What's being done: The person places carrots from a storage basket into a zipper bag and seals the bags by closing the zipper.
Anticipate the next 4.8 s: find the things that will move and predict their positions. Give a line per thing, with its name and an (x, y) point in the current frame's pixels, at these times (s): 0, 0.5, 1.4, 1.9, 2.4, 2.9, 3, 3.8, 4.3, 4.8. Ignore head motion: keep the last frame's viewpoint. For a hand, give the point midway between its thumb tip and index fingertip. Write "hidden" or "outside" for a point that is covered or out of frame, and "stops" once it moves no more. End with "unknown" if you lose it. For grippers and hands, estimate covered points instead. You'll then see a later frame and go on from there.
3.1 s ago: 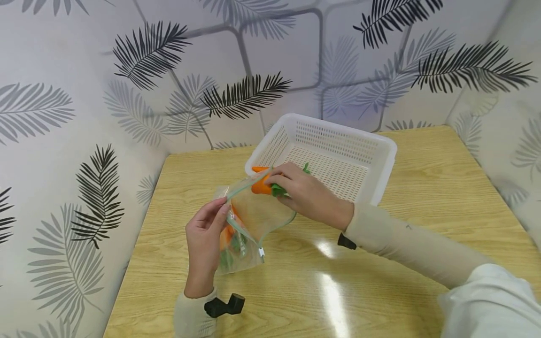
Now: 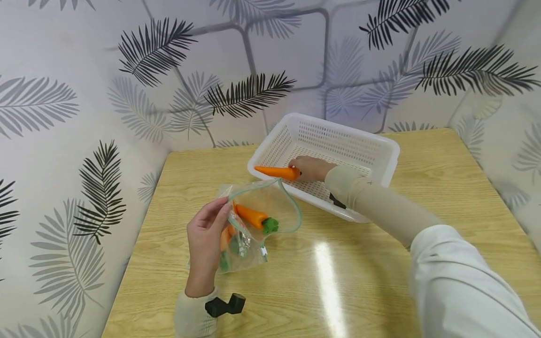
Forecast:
orange carrot with green top: (283, 173) (283, 171) (289, 165) (313, 159) (332, 150) (363, 149) hidden (326, 180) (300, 189) (287, 196)
right hand: (291, 174) (291, 176) (297, 166) (313, 156) (327, 150) (335, 158) (334, 164) (305, 189) (291, 196) (279, 202)

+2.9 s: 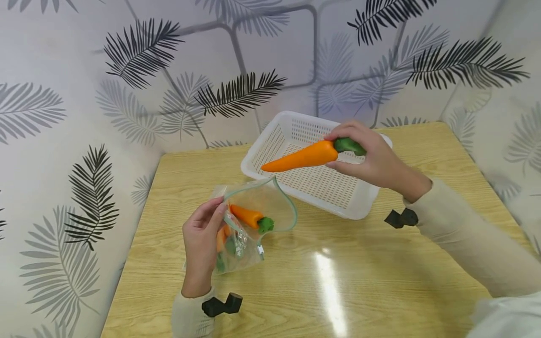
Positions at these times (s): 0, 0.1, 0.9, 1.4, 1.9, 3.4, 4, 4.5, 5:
orange carrot with green top: (249, 217) (250, 217) (249, 216) (249, 216) (250, 217) (251, 222) (251, 225) (256, 233) hidden
orange carrot with green top: (310, 156) (310, 163) (287, 188) (274, 194) (266, 197) (250, 208) (251, 212) (256, 213) hidden
left hand: (229, 200) (229, 200) (230, 200) (230, 200) (230, 201) (226, 194) (226, 192) (220, 196) (212, 217)
right hand: (325, 156) (324, 162) (296, 188) (283, 195) (272, 202) (278, 183) (280, 195) (279, 191) (285, 173)

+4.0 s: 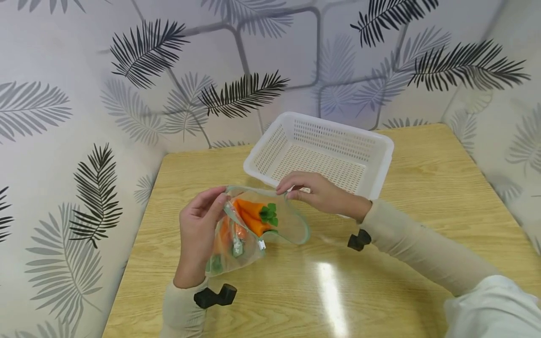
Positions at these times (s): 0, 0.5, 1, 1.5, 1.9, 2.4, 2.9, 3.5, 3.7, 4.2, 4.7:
clear zipper bag with green seal: (252, 226) (250, 226) (251, 226) (252, 222) (248, 215) (252, 208) (274, 203) (285, 201) (291, 203) (292, 205) (292, 207)
left hand: (230, 191) (224, 194) (216, 216) (227, 250) (211, 229) (188, 210) (209, 190) (234, 179) (245, 180) (254, 184) (256, 187)
right hand: (283, 194) (283, 190) (289, 172) (287, 161) (293, 160) (306, 156) (339, 151) (305, 148) (265, 174) (250, 184) (255, 183)

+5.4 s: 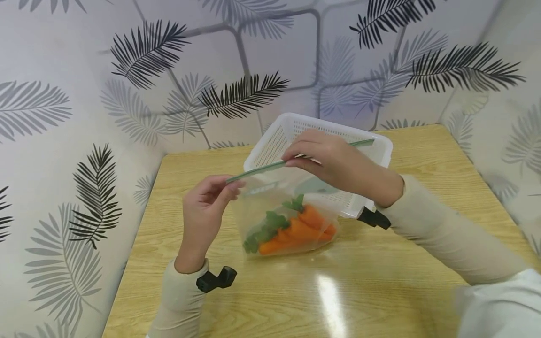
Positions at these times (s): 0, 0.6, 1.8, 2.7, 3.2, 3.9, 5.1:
clear zipper bag with green seal: (289, 203) (279, 200) (245, 203) (200, 171) (190, 153) (184, 181) (205, 208)
left hand: (241, 183) (221, 183) (183, 176) (140, 140) (134, 123) (128, 180) (178, 217)
right hand: (287, 166) (328, 152) (308, 160) (240, 141) (233, 124) (223, 186) (245, 218)

